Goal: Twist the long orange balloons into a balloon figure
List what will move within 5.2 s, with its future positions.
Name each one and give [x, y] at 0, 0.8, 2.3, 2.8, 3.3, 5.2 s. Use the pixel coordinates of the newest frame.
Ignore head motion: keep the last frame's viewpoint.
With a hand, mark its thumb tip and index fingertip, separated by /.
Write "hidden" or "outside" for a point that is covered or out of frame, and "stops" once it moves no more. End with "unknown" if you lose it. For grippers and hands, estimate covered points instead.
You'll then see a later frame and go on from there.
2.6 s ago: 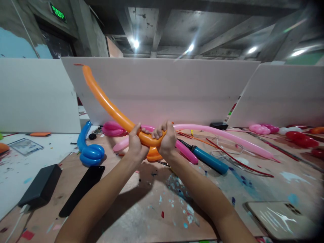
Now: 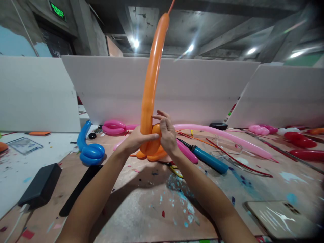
long orange balloon: [148, 105] [205, 127] [162, 124] [157, 124] [153, 142] [184, 157]
left hand: [159, 135]/[161, 126] [147, 145]/[152, 143] [154, 147]/[155, 125] [151, 149]/[153, 125] [150, 159]/[159, 134] [158, 149]/[160, 142]
right hand: [163, 119]/[153, 117] [156, 144]/[160, 144] [158, 132]/[153, 130] [163, 141]/[156, 137] [157, 148]/[154, 147] [154, 144]/[153, 146]

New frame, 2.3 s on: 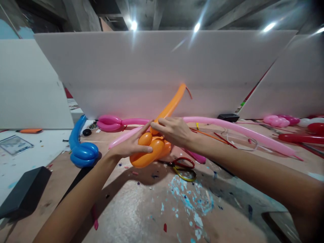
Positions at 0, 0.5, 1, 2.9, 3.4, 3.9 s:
long orange balloon: [162, 119] [156, 119] [151, 145] [193, 167] [189, 172] [166, 111]
left hand: [153, 150]/[154, 121] [148, 153]/[151, 121] [146, 169]/[158, 133] [157, 154]/[160, 143] [149, 147]/[157, 140] [133, 132]/[135, 126]
right hand: [158, 129]/[152, 127] [164, 142]/[155, 137] [156, 151]/[153, 151] [151, 148]/[150, 150] unknown

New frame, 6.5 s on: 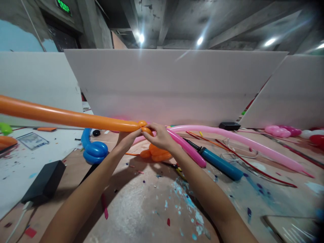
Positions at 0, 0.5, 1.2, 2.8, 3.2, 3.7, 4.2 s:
long orange balloon: [106, 124] [113, 118] [108, 118] [101, 121] [111, 91] [114, 91] [114, 89]
left hand: [145, 129]/[144, 126] [144, 134]/[142, 131] [148, 134]/[144, 130] [131, 117]/[131, 119] stops
right hand: [145, 132]/[143, 131] [144, 134]/[142, 134] [146, 131]/[144, 131] [161, 130]/[167, 118] [171, 137]/[177, 121] [174, 141]/[178, 122] [177, 150]/[186, 131]

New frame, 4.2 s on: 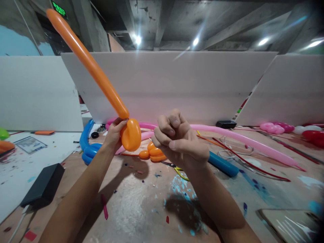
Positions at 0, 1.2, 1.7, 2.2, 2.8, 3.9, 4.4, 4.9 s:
long orange balloon: [110, 92] [126, 103] [123, 105] [122, 102] [133, 107] [145, 110] [146, 111] [142, 112]
left hand: [129, 120]/[128, 118] [140, 125]/[137, 121] [142, 129]/[138, 123] [144, 135]/[145, 130] [146, 138]/[146, 131] [146, 132]/[148, 131] [146, 133]/[149, 133] [141, 131]/[143, 131]
right hand: [170, 148]/[178, 130] [159, 133]/[162, 122] [144, 137]/[141, 130] [146, 134]/[143, 131] [147, 139]/[136, 137] [149, 133]/[146, 134] [155, 135]/[146, 135] [149, 134]/[144, 136]

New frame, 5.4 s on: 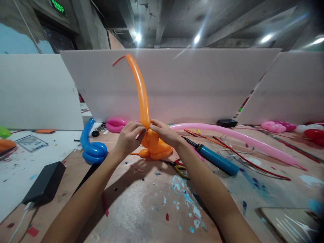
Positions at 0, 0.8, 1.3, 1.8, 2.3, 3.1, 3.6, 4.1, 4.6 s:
long orange balloon: [144, 109] [178, 127] [180, 132] stops
black smartphone with charging cable: [89, 175] [88, 187] [105, 161] [163, 161] [164, 166] stops
left hand: [143, 131]/[146, 130] [101, 180]/[92, 163] [118, 156]/[101, 136] [149, 144]/[151, 135] [154, 164]/[154, 144] stops
right hand: [148, 126]/[144, 123] [182, 124]/[184, 118] [162, 145]/[160, 128] [165, 182]/[159, 158] [168, 176]/[162, 162] [165, 188]/[161, 164] [164, 190]/[162, 163] [165, 199]/[161, 164] [163, 198]/[160, 166]

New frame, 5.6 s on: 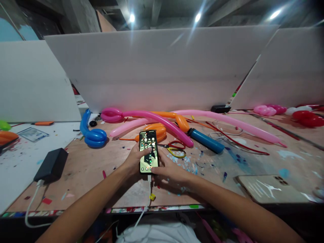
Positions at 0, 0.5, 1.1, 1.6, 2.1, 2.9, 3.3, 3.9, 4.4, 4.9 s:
left hand: [153, 149]/[151, 143] [148, 146]/[151, 144] [143, 142]/[151, 145] stops
right hand: [149, 170]/[149, 149] [150, 171]/[149, 150] [163, 153]/[165, 146] [163, 155]/[163, 147] [168, 157]/[164, 149] [152, 187]/[143, 171] [152, 177]/[145, 159] [150, 185]/[142, 171] [151, 180]/[143, 167] [153, 169]/[149, 153]

